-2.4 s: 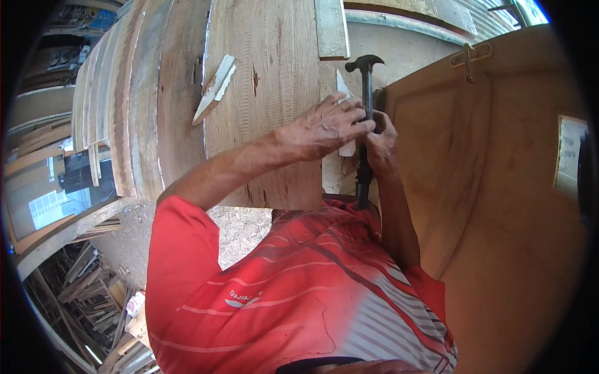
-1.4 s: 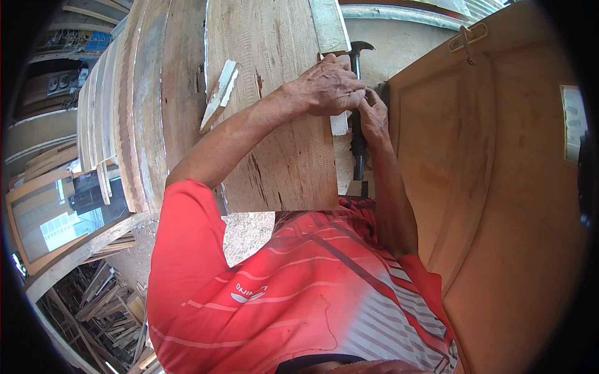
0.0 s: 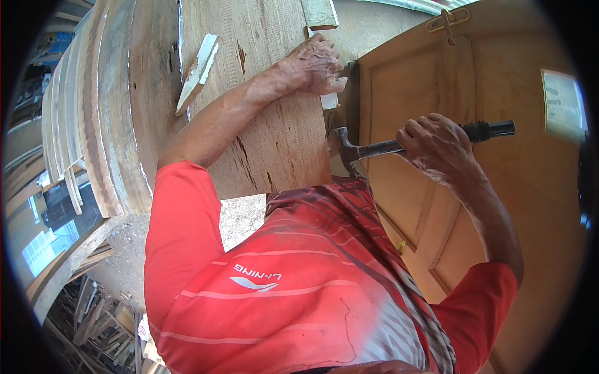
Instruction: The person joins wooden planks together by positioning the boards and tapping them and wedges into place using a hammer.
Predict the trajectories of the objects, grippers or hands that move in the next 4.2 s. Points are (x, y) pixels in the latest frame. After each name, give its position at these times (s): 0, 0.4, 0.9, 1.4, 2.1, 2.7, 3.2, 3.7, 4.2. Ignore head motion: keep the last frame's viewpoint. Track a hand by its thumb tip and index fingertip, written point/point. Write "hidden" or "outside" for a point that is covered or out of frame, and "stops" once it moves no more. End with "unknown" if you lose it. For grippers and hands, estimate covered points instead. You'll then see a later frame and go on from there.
claw hammer with black handle: (412, 144) (413, 137) (405, 109) (406, 110) (397, 101) (400, 104) (399, 88) (401, 96) (398, 89)
left hand: (342, 80)/(328, 69) (343, 80)/(326, 69) (340, 80)/(320, 71) (340, 79)/(321, 70) (337, 70)/(321, 70) (338, 69)/(319, 70) (337, 71)/(321, 69) (336, 70)/(323, 69) (333, 59)/(331, 46)
right hand: (404, 142)/(412, 143) (410, 137)/(414, 137) (398, 110)/(404, 106) (403, 111)/(406, 109) (391, 105)/(401, 100) (394, 111)/(401, 103) (390, 98)/(400, 88) (391, 105)/(400, 94) (394, 102)/(403, 84)

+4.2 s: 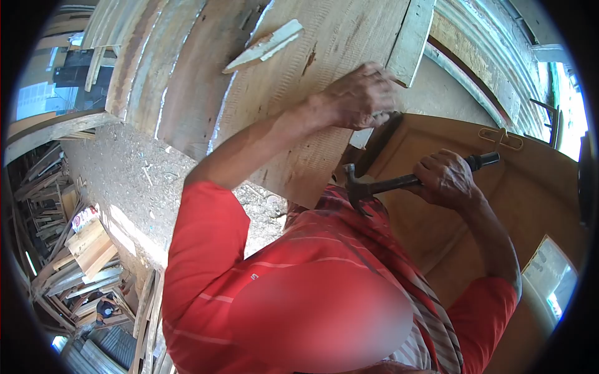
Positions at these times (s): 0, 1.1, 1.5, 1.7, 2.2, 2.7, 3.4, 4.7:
claw hammer with black handle: (418, 178) (491, 54) (495, 12) outside outside outside outside outside
white-painted wooden wedge: (368, 123) (369, 108) stops
white-painted wooden wedge: (266, 46) (255, 52) (290, 30) outside outside outside stops
left hand: (386, 116)/(391, 104) (272, 40)/(249, 30) outside outside outside outside outside outside
right hand: (409, 186)/(426, 177) (484, 43)/(479, 61) outside/(485, 13) outside outside outside outside outside

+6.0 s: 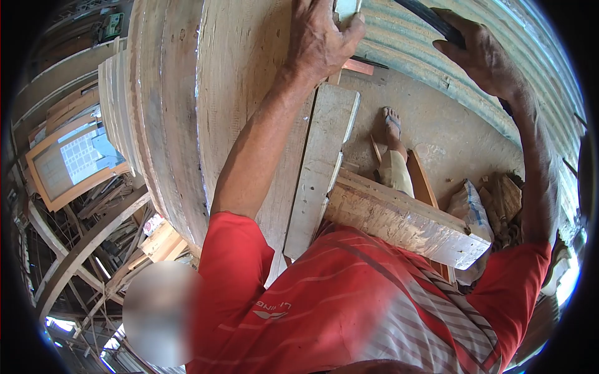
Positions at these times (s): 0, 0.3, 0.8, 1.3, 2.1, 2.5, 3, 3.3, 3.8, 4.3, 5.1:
claw hammer with black handle: (447, 32) (464, 9) (459, 5) outside (449, 2) (448, 9) (435, 8) (421, 39) (247, 189) (229, 200) (231, 202)
white-painted wooden wedge: (343, 19) (344, 16) (344, 14) (344, 14) (342, 14) (342, 14) (333, 19) (324, 49) stops
left hand: (361, 16)/outside (363, 21)/outside (354, 22)/outside (354, 23)/outside (351, 23)/outside (352, 22)/outside (344, 31)/outside (222, 149)/(199, 136) (224, 265)/(220, 268) (219, 265)/(229, 254) (216, 263)/(228, 254)
right hand: (446, 40)/(444, 18) (459, 18)/outside (453, 10)/outside (444, 1)/outside (443, 6)/outside (443, 13)/outside (435, 23)/outside (421, 70)/(426, 40) (256, 199)/(252, 189) (236, 208)/(235, 197) (235, 209)/(237, 198)

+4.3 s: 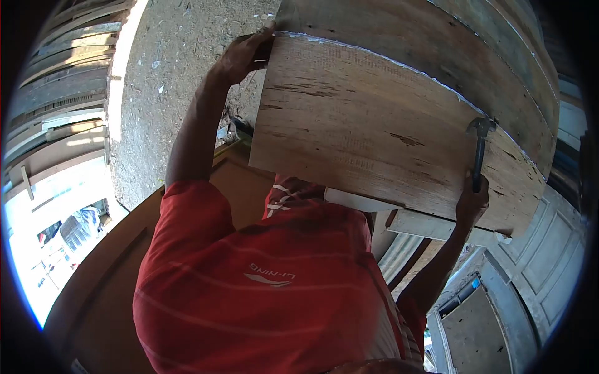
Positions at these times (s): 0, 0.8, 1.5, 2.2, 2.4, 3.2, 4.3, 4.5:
claw hammer with black handle: (478, 168) (477, 172) (477, 171) (273, 64) (214, 44) (273, 78) (268, 74) (264, 76)
left hand: (268, 26)/(277, 38) (280, 21)/(283, 39) (281, 28)/(291, 41) (247, 47)/(256, 51) (224, 54)/(224, 50) (230, 67)/(231, 65) (226, 55)/(229, 55) (225, 57)/(227, 58)
right hand: (469, 171)/(476, 172) (470, 172)/(476, 176) (469, 170)/(476, 176) (251, 64)/(264, 72) (202, 48)/(213, 52) (266, 81)/(275, 78) (262, 74)/(272, 73) (258, 75)/(268, 75)

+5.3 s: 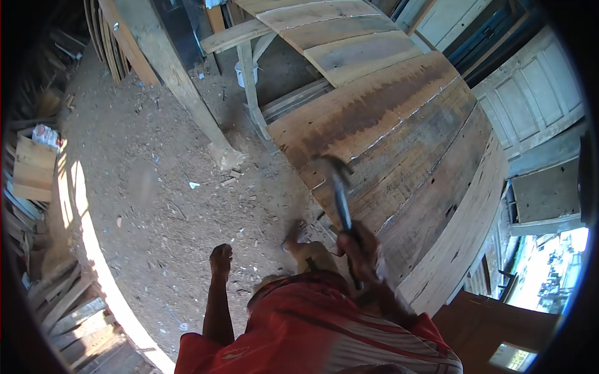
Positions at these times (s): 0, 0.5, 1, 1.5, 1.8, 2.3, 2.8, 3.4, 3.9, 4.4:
claw hammer with black handle: (348, 229) (400, 103) (383, 42) (380, 47) (376, 48) (378, 51) (375, 50) (379, 47) (396, 54) (392, 56)
left hand: (228, 247)/(229, 246) (289, 63)/(287, 74) (309, 46)/(309, 54) (310, 48)/(310, 58) (309, 46)/(310, 57) (310, 47)/(309, 58) (310, 48)/(308, 59) (310, 47)/(309, 59) (309, 47)/(309, 58) (306, 44)/(308, 57)
right hand: (343, 232)/(342, 234) (398, 95)/(400, 91) (380, 33)/(386, 33) (376, 36)/(381, 39) (372, 41)/(379, 39) (373, 43)/(381, 42) (371, 44)/(380, 43) (375, 38)/(380, 39) (394, 45)/(399, 46) (390, 50)/(396, 52)

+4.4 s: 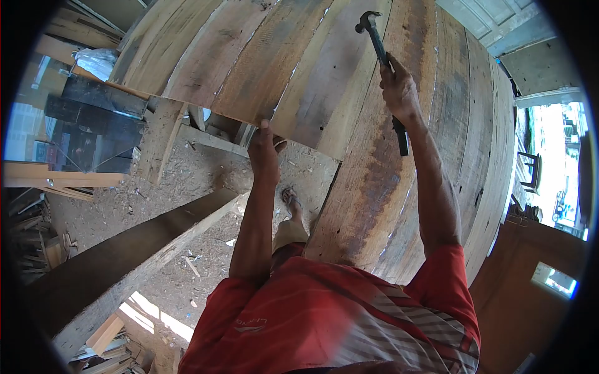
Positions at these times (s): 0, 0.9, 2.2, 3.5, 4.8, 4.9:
claw hammer with black handle: (388, 73) (362, 57) (464, 125) (469, 138) (490, 158) (492, 160)
left hand: (262, 121)/(272, 123) (268, 127)/(272, 129) (343, 276)/(338, 263) (368, 270)/(360, 251) (375, 271)/(366, 256) (372, 270)/(365, 256)
right hand: (385, 68)/(389, 58) (355, 46)/(363, 33) (462, 117)/(465, 106) (471, 131)/(473, 117) (490, 153)/(493, 142) (489, 158)/(493, 148)

